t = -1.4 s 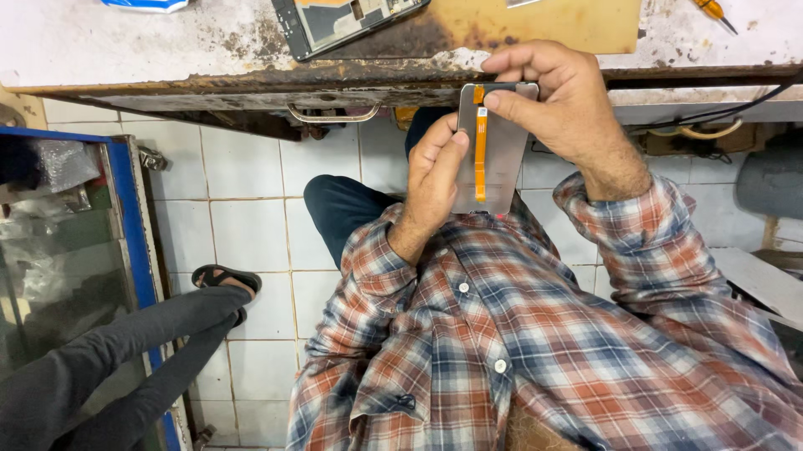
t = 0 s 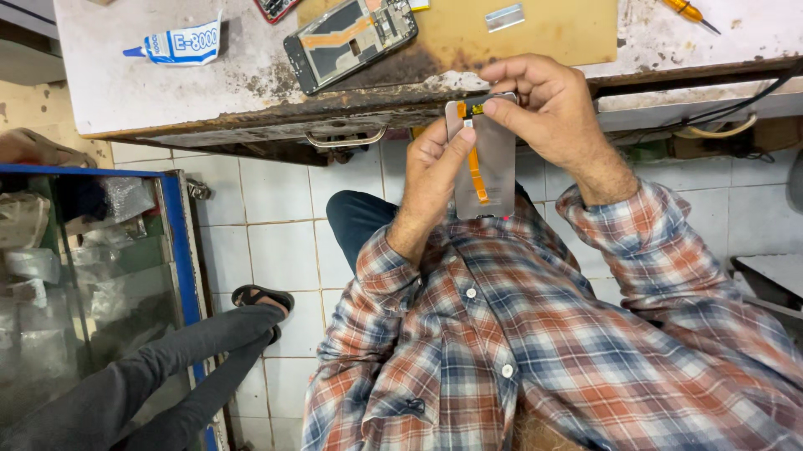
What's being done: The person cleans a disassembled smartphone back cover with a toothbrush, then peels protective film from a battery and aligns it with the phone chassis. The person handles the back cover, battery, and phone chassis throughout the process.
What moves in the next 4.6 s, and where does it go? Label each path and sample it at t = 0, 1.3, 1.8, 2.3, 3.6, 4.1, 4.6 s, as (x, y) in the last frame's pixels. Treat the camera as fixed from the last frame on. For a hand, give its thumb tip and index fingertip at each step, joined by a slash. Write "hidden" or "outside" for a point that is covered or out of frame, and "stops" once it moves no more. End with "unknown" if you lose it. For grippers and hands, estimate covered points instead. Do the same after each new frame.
phone display panel with orange flex cable: (482, 158) (486, 158) (411, 130) (415, 120) outside outside outside
black phone chassis: (351, 41) (351, 41) (351, 41) (351, 41) outside (283, 22) (272, 33)
left hand: (467, 132)/(479, 117) (477, 148)/(482, 144) (381, 118)/(387, 100) (392, 106)/(401, 90) outside (220, 38)/outside (241, 78)/outside
right hand: (490, 104)/(486, 69) (492, 130)/(491, 101) (492, 106)/(471, 101) (458, 109)/(411, 113) outside (495, 1)/outside (516, 39)/outside

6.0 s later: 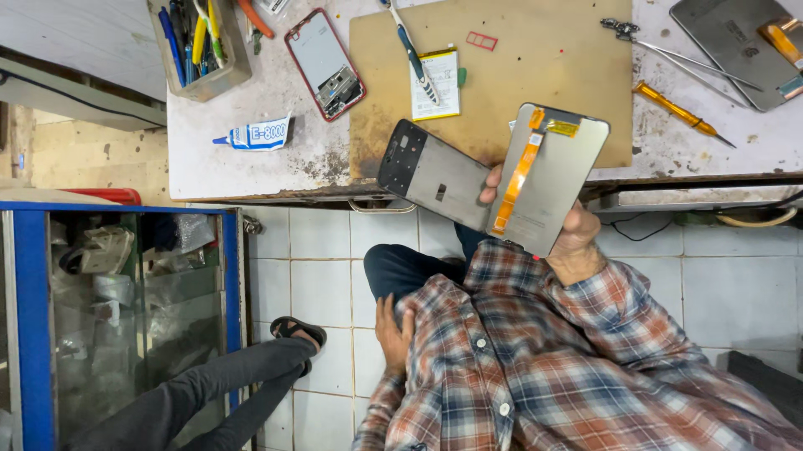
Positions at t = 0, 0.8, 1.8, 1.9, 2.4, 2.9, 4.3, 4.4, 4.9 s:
phone display panel with orange flex cable: (546, 179) (471, 198) (443, 139) (436, 136) (435, 145) (434, 145) (490, 120) (489, 131) (489, 131)
black phone chassis: (442, 179) (417, 227) (354, 152) (352, 145) (355, 150) (359, 147) (395, 178) (392, 198) (412, 229)
left hand: (407, 298)/(384, 285) (413, 263)/(422, 193) (307, 156)/(365, 123) (310, 152)/(364, 120) (309, 154)/(355, 114) (319, 154)/(359, 114) (369, 161)/(398, 134) (388, 186)/(373, 132) (404, 231)/(404, 216)
right hand: (578, 216)/(519, 152) (505, 221)/(450, 177) (451, 176)/(440, 117) (439, 184)/(434, 118) (432, 186)/(441, 124) (426, 191)/(445, 127) (521, 154)/(469, 117) (528, 163)/(465, 120) (547, 139)/(469, 131)

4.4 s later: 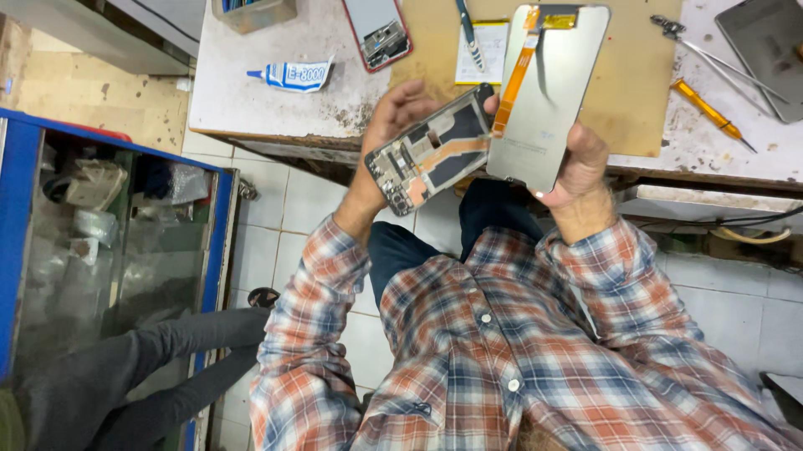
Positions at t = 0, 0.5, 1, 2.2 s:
phone display panel with orange flex cable: (548, 96) (544, 99) (565, 92) (544, 74)
black phone chassis: (433, 149) (448, 183) (436, 182) (406, 65)
left hand: (435, 133)/(427, 78) (446, 178)/(451, 161) (430, 181)/(428, 165) (364, 69)/(406, 26)
right hand: (584, 132)/(522, 85) (603, 115)/(522, 98) (627, 117)/(546, 96) (543, 122)/(540, 46)

